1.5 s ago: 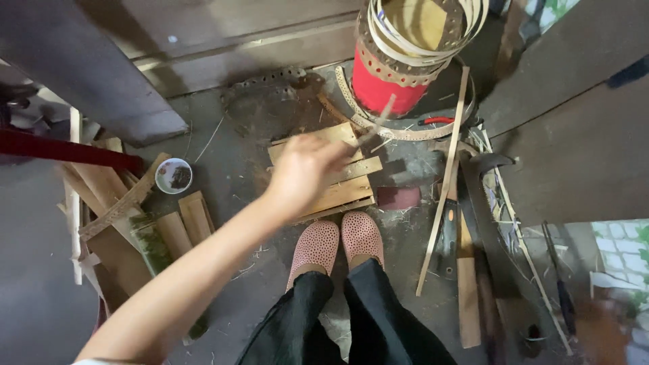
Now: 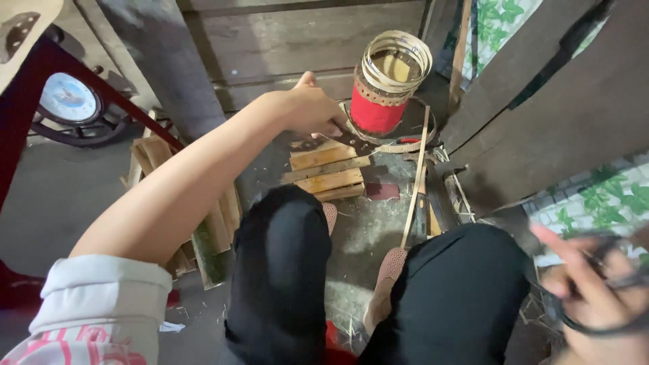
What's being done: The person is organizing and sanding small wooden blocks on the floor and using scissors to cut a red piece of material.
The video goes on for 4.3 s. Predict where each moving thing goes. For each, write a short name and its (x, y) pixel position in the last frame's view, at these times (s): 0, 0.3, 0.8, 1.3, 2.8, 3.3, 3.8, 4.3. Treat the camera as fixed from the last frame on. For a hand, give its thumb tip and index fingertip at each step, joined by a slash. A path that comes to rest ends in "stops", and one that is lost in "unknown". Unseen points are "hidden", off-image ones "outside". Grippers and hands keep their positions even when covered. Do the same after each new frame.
black-handled scissors: (600, 279) (420, 205) (388, 205) (384, 216) (334, 292) stops
long furry hide strip: (350, 137) (357, 172) (337, 196) (305, 176) (285, 162) (288, 165) stops
left hand: (336, 129)/(321, 136) (342, 162)/(347, 160) (338, 172)/(359, 131) (328, 211)/(327, 215) (299, 198)/(290, 213) (301, 201)/(294, 213) stops
right hand: (572, 252)/(570, 252) (387, 199)/(406, 199) (347, 212)/(365, 215) (340, 223)/(358, 226) (330, 296)/(327, 302) (334, 299)/(322, 301) (336, 300)/(328, 311) (338, 298)/(323, 311)

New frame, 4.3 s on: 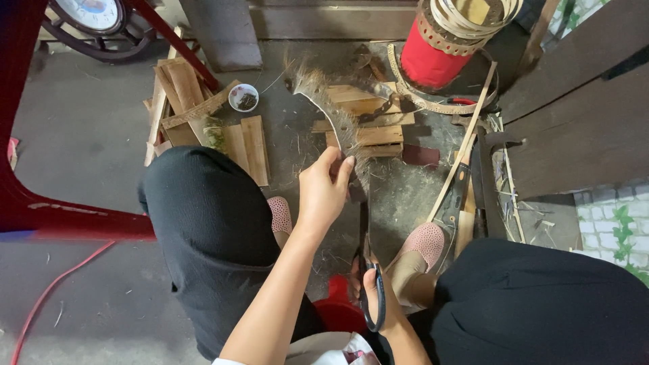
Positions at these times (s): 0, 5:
left hand: (349, 159)/(340, 173) outside

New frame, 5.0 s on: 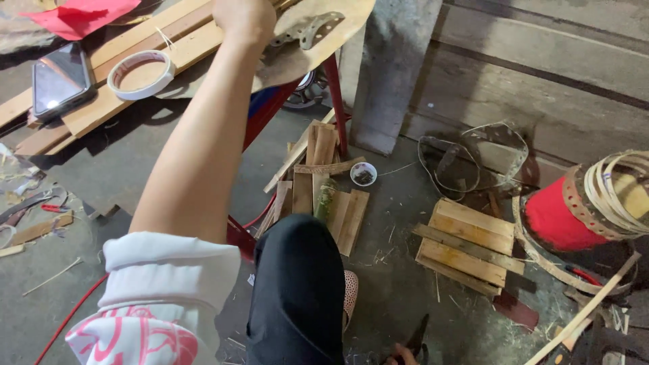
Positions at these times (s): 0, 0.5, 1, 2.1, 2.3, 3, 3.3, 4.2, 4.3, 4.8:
black-handled scissors: hidden (506, 340) outside (564, 361) (563, 360) (558, 360) (539, 354) (568, 364) (559, 362) (559, 362)
short curved hide strip: hidden (460, 267) (504, 332) (475, 314) (463, 304) (462, 304) (458, 306) (466, 311) (464, 309) (461, 309)
left hand: outside (436, 288)/(425, 292) (477, 318)/(479, 322) (458, 301)/(468, 283) (463, 301)/(467, 293) (465, 316)/(455, 313) (467, 312)/(458, 314) (458, 303)/(457, 301) (451, 301)/(450, 299) (453, 296)/(456, 293)

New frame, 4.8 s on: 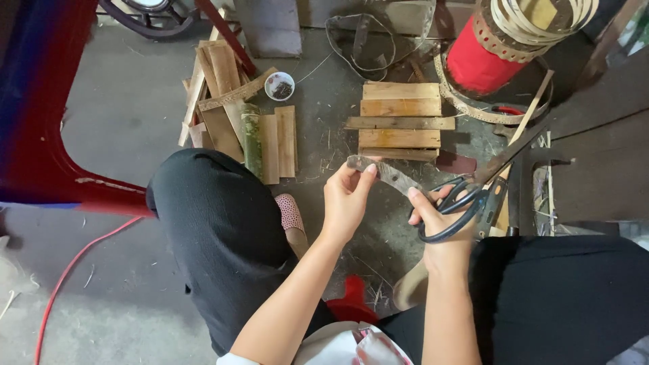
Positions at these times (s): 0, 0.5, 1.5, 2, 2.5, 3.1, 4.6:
black-handled scissors: (477, 182) (478, 183) (480, 184) (481, 183) (482, 184) (483, 185) (444, 186)
left hand: (375, 164)/(379, 160) (376, 164)/(378, 166) (359, 164)/(373, 159) (356, 166)/(373, 160) (358, 160)/(363, 161) (359, 162)/(362, 161) (345, 156)/(347, 160)
right hand: (412, 190)/(438, 193) (410, 190)/(436, 193) (416, 189)/(441, 193) (416, 190)/(441, 194) (414, 189)/(442, 194) (416, 187)/(444, 194) (406, 183)/(411, 212)

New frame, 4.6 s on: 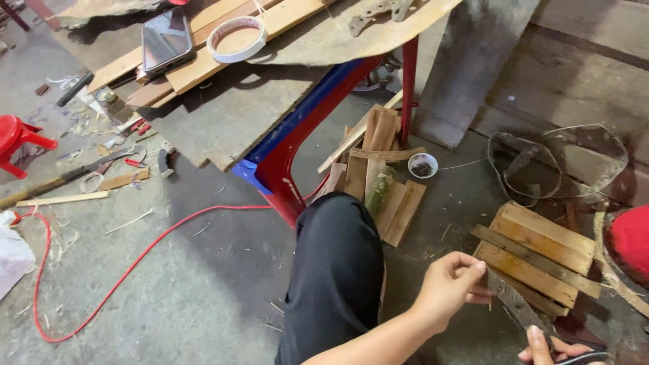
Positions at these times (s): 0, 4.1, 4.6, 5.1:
black-handled scissors: (578, 355) hidden outside outside
red rectangular fabric piece: hidden outside (645, 237) (555, 250)
left hand: (483, 265)/(483, 269) outside (493, 230)/(514, 204) (442, 248)/(471, 241)

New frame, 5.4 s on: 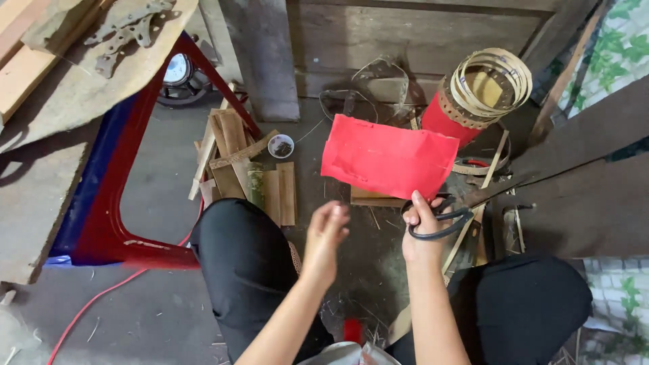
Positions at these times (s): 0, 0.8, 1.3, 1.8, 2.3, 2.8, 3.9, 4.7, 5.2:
black-handled scissors: (464, 205) (441, 231) (403, 190) (389, 194) (401, 266) (394, 251) (391, 262) (395, 270) (402, 267)
red rectangular fabric piece: (388, 158) (339, 174) (362, 193) (367, 197) (331, 153) (329, 162) (319, 181) (333, 193) (343, 201)
left hand: (338, 210)/(337, 203) (344, 205)/(343, 210) (372, 238)/(364, 224) (341, 208)/(354, 217) (276, 176)/(291, 168) (275, 184)/(286, 170) (345, 200)/(345, 197) (356, 209)/(363, 227) (364, 218)/(370, 234)
right hand: (417, 192)/(434, 202) (405, 233)/(426, 246) (372, 199)/(398, 194) (356, 206)/(382, 205) (403, 279)/(378, 268) (400, 268)/(368, 262) (401, 278)/(367, 265) (391, 279)/(385, 280) (395, 273)/(390, 277)

